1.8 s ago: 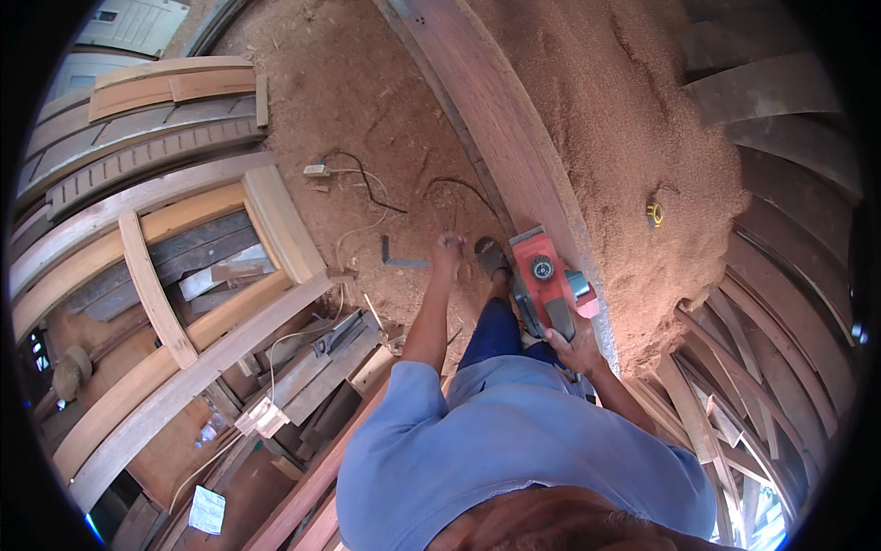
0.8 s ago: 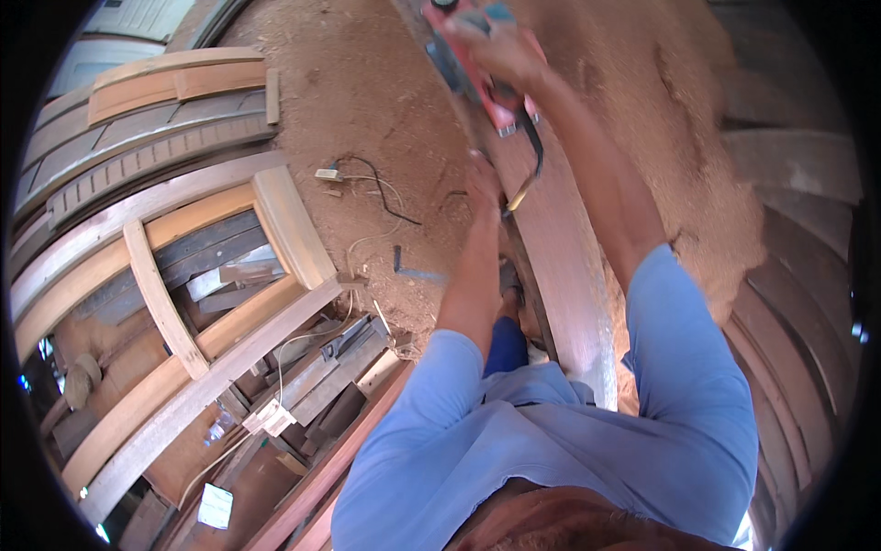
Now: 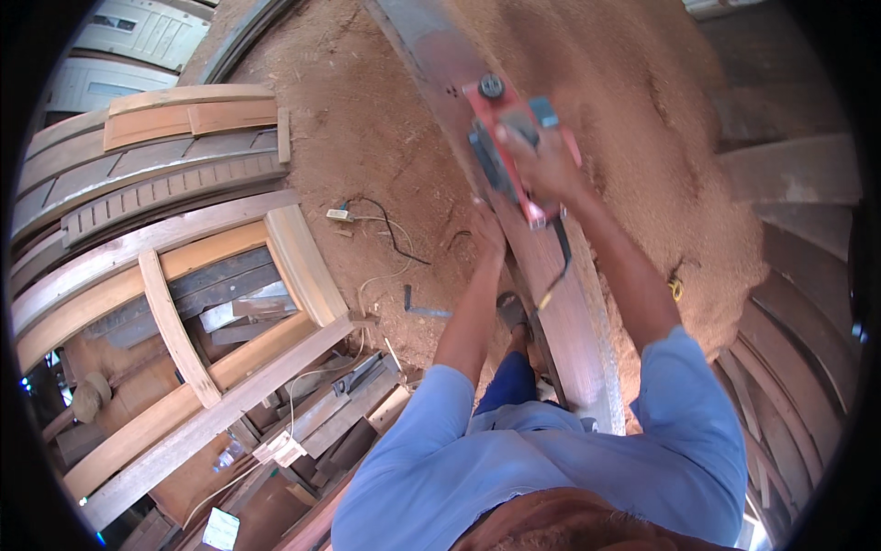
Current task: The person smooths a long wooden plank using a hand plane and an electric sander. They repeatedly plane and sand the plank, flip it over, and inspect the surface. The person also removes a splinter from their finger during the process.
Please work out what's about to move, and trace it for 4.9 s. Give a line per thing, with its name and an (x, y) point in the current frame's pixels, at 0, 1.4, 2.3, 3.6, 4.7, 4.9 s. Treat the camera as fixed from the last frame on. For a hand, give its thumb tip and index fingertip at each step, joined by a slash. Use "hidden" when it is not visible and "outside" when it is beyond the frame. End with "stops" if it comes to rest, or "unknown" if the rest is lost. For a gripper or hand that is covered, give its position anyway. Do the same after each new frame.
red electric planer: (518, 146) (454, 85) (598, 365) (595, 440) (607, 430) (605, 405)
left hand: (477, 201)/(486, 205) (480, 204)/(481, 205) (473, 255)/(469, 246) (495, 401)/(491, 396) (554, 411)/(541, 383) (542, 402)/(516, 379)
right hand: (500, 134)/(513, 141) (446, 74)/(465, 67) (590, 396)/(600, 366) (585, 461)/(596, 436) (595, 454)/(604, 429) (590, 425)/(599, 402)

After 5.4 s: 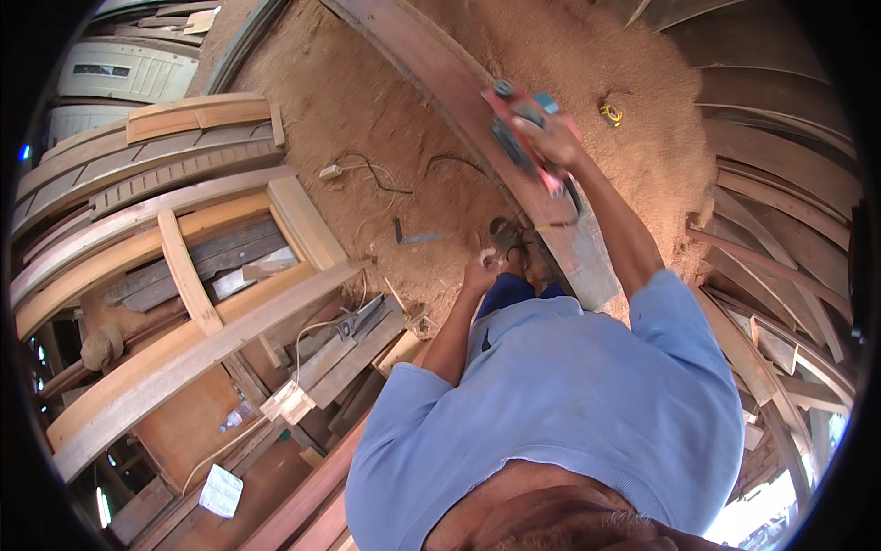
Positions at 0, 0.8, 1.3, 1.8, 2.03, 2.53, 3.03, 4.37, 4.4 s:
red electric planer: (530, 132) (641, 374) (630, 386) (645, 420) stops
left hand: (499, 259)/(493, 249) (595, 227)/(599, 214) (657, 293)/(681, 263) (626, 295)/(647, 267) (605, 287)/(631, 246) (633, 296)/(659, 244) (650, 288)/(667, 231) (647, 303)/(674, 270) (648, 304)/(676, 272)
right hand: (519, 123)/(529, 131) (664, 386)/(655, 384) (650, 390)/(642, 384) (653, 326)/(645, 301) (630, 308)/(612, 284) (660, 310)/(641, 292) (661, 290)/(672, 280) (670, 286)/(670, 278) (669, 291)/(669, 282)

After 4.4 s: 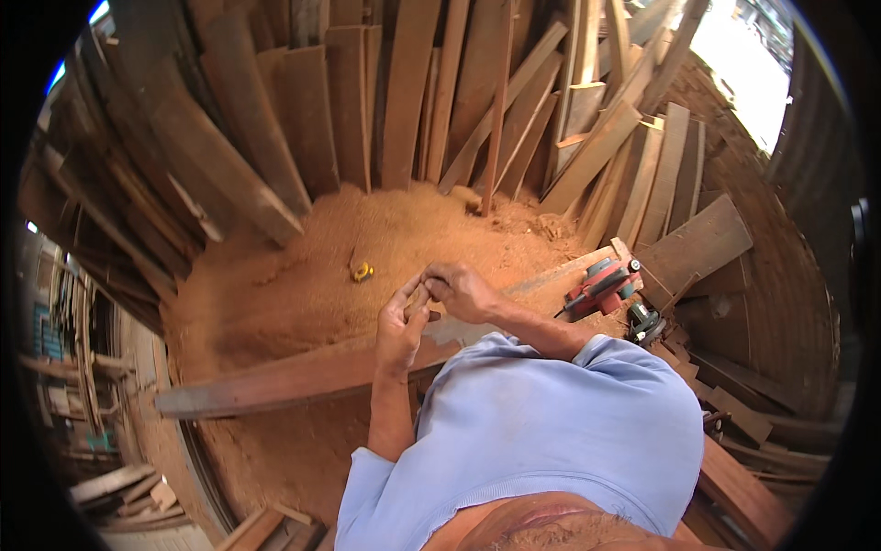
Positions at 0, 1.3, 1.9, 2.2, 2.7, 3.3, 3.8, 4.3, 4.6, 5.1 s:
left hand: (427, 307)/(417, 275) (413, 292)/(416, 269) (410, 297)/(417, 275) (406, 305)/(417, 283) (403, 304)/(415, 282) (403, 305)/(414, 283) (405, 308)/(417, 285) (411, 315)/(414, 288) stops
right hand: (430, 283)/(426, 281) (433, 283)/(429, 273) (426, 300)/(419, 292) (428, 305)/(411, 302) (427, 301)/(422, 297) (430, 303)/(414, 303) (429, 307)/(413, 309) (432, 306)/(424, 294) (430, 305)/(422, 293) (421, 302)/(420, 297)

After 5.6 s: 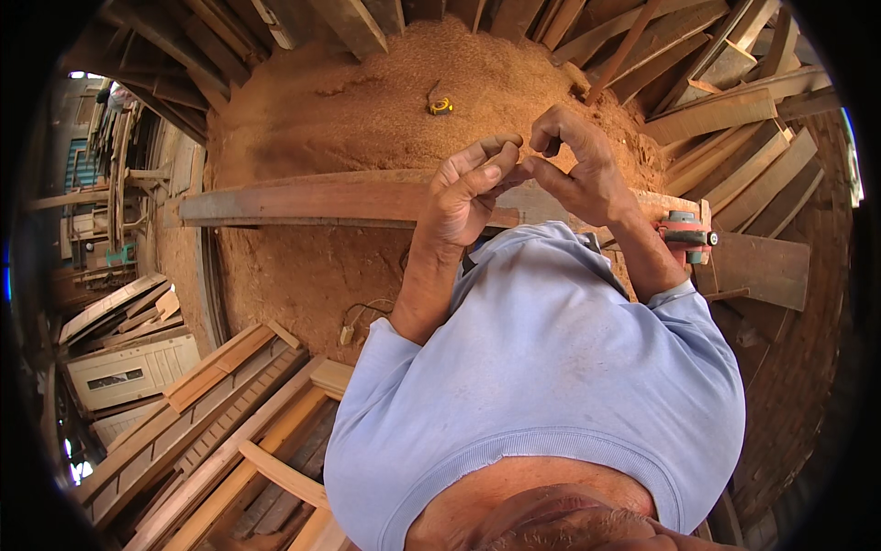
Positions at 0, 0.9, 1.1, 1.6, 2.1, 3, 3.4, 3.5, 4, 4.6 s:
left hand: (494, 167)/(516, 140) (490, 165)/(511, 143) (494, 167)/(513, 144) (494, 168)/(515, 145) (493, 172)/(513, 147) (494, 177)/(514, 154) (498, 185)/(514, 162) (500, 187)/(517, 163) (498, 187)/(510, 149) (513, 186)/(515, 146)
right hand: (533, 159)/(534, 146) (520, 173)/(507, 165) (523, 174)/(512, 167) (523, 171)/(523, 156) (522, 177)/(515, 169) (525, 187)/(509, 179) (525, 190)/(509, 185) (527, 189)/(511, 185) (544, 176)/(535, 164) (527, 164)/(527, 155)

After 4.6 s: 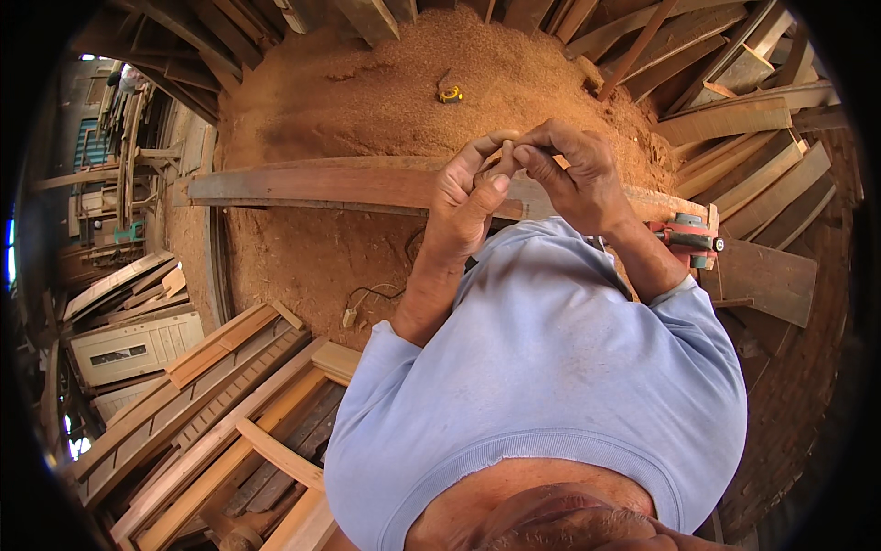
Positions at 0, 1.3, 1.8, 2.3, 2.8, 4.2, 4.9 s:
left hand: (506, 177)/(511, 137) (490, 168)/(519, 148) (481, 169)/(522, 146) (479, 175)/(519, 150) (489, 176)/(506, 136) (487, 172)/(516, 149) (484, 176)/(519, 155)
right hand: (521, 156)/(523, 147) (526, 179)/(521, 168) (529, 170)/(526, 149) (530, 178)/(519, 163) (509, 175)/(523, 149) (528, 178)/(516, 163) (520, 188)/(502, 166)

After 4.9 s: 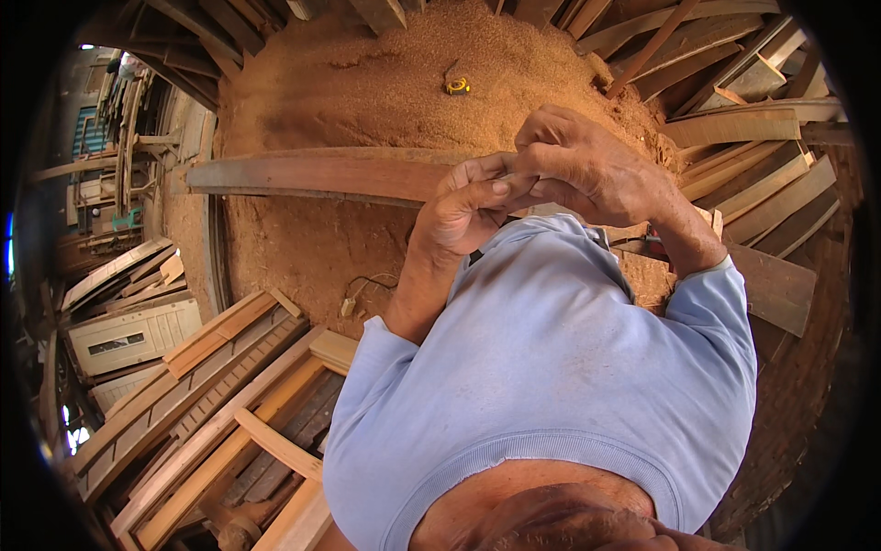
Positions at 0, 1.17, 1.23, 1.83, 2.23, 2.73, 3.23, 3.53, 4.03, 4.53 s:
long reddish wooden plank: (373, 178) (373, 178) (373, 178) (373, 178) (375, 182) (369, 184) (375, 198) (371, 207) (384, 213) (381, 204)
left hand: (499, 182)/(535, 161) (501, 190)/(539, 165) (495, 191)/(536, 165) (495, 181)/(502, 147) (483, 218)/(484, 210) (515, 249)/(516, 254) (525, 232)/(526, 237) (531, 233)/(533, 231) (533, 255)/(523, 269) (534, 248)/(525, 255)
right hand: (536, 197)/(519, 175) (549, 188)/(552, 177) (557, 180)/(570, 166) (550, 152)/(554, 150) (558, 191)/(561, 172) (553, 195)/(561, 174) (550, 222)/(565, 203) (546, 234)/(556, 220) (535, 238)/(541, 249) (542, 229)/(548, 240)

